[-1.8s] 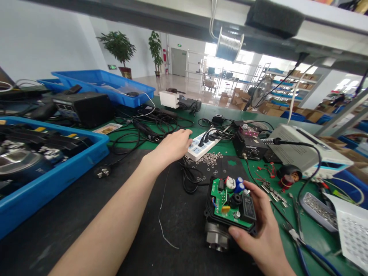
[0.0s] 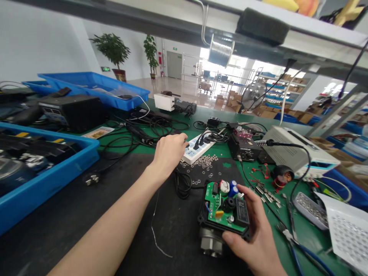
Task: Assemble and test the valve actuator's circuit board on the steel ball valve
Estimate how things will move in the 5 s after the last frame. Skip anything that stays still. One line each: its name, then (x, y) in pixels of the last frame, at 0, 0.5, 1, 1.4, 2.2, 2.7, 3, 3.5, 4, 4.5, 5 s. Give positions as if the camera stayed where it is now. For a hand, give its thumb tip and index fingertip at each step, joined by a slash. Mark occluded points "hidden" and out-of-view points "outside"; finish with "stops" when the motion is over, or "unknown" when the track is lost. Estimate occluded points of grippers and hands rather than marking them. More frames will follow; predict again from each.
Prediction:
valve actuator with green circuit board on steel ball valve: (224, 217) (225, 217) (224, 217) (225, 216) (224, 216) (224, 216) (224, 216) (226, 197) (220, 183) (221, 182) (219, 185)
black power plug with cord: (186, 144) (189, 147) (186, 147) (187, 146) (195, 145) (189, 149) (189, 147) (193, 147) (195, 149) (189, 146) (190, 149)
left hand: (188, 144)/(185, 140) (193, 149)/(189, 145) (189, 149)/(186, 143) (187, 145)/(185, 141) (195, 147)/(192, 145) (180, 151)/(194, 148) (180, 148)/(192, 147) (186, 149)/(196, 145) (191, 150)/(196, 144) (188, 147)/(188, 143) (190, 147)/(187, 146)
right hand: (222, 229)/(238, 188) (223, 230)/(238, 189) (222, 229)/(238, 189) (223, 230)/(238, 189) (223, 230)/(238, 189) (222, 230)/(237, 189) (223, 229)/(238, 189) (231, 187)/(237, 172) (226, 165)/(225, 165) (226, 165)/(225, 165) (224, 167)/(227, 164)

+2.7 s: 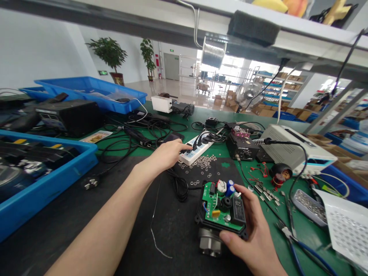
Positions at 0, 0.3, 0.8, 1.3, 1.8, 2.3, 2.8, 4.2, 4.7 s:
valve actuator with green circuit board on steel ball valve: (222, 215) (222, 216) (223, 197) (218, 183) (219, 182) (217, 185) (214, 196) (216, 199) (221, 200)
left hand: (178, 152)/(192, 149) (178, 150)/(190, 148) (183, 150)/(194, 146) (188, 151)/(194, 145) (186, 148)/(186, 144) (187, 148)/(184, 148) (189, 150)/(188, 144) (195, 155)/(194, 149) (202, 150)/(199, 144)
right hand: (220, 229)/(235, 188) (220, 229)/(236, 189) (228, 186)/(235, 171) (224, 165)/(223, 165) (223, 165)/(222, 165) (221, 167)/(225, 164) (213, 189)/(219, 166) (214, 207)/(218, 168) (222, 200)/(222, 168)

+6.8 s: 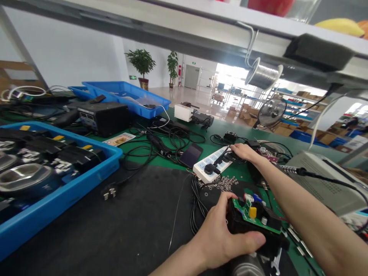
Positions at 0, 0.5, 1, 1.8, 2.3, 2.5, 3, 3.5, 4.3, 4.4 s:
valve actuator with green circuit board on steel ball valve: (254, 232) (257, 229) (258, 237) (265, 242) stops
left hand: (268, 245)/(245, 203) (267, 239)/(248, 202) (269, 235)/(248, 201) (276, 241)/(254, 205) (275, 239)/(254, 204) (275, 240)/(254, 205) (275, 239)/(254, 204) stops
right hand: (229, 152)/(231, 148) (230, 147)/(232, 145) (281, 187)/(274, 182) (274, 209)/(269, 206) (275, 209)/(270, 208) (275, 209)/(270, 208) (276, 209)/(271, 209) stops

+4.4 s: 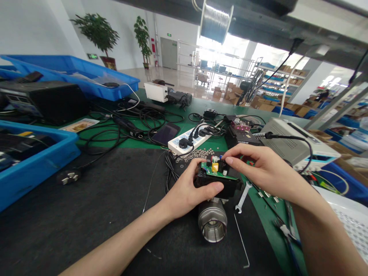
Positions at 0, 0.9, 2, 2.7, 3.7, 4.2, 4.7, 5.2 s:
valve actuator with green circuit board on steel ball valve: (216, 189) (215, 188) (211, 189) (211, 190) (203, 194) (209, 185) stops
left hand: (223, 183)/(213, 163) (222, 182)/(213, 163) (216, 179)/(212, 165) (213, 172)/(211, 157) (201, 177)/(202, 179) (208, 167)/(205, 170) stops
right hand: (227, 160)/(224, 162) (221, 163)/(220, 161) (211, 165)/(221, 154) (212, 191)/(222, 157) (197, 199)/(206, 158) (205, 184)/(211, 159) (204, 183)/(210, 160) (204, 186)/(211, 158)

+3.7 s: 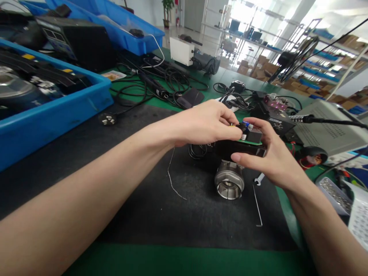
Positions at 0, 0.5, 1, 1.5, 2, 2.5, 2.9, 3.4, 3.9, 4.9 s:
valve actuator with green circuit board on steel ball valve: (236, 154) (241, 148) stops
left hand: (240, 136)/(238, 139) (245, 129)/(238, 133) (243, 128)/(237, 131) (242, 129)/(239, 132) stops
right hand: (230, 157)/(242, 121) (240, 145)/(247, 123) (239, 144)/(245, 124) (239, 146)/(246, 123) stops

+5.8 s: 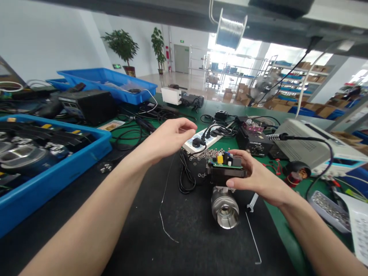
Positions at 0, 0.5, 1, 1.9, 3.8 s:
valve actuator with green circuit board on steel ball valve: (225, 184) (238, 201) (234, 182) (226, 177) hidden
left hand: (200, 132)/(201, 132) (220, 218)/(239, 159) (230, 206)/(223, 161) (190, 142)/(189, 142) (234, 128)/(230, 124)
right hand: (227, 183)/(227, 153) (267, 223)/(237, 163) (249, 174)/(241, 165) (231, 196)/(227, 154) unknown

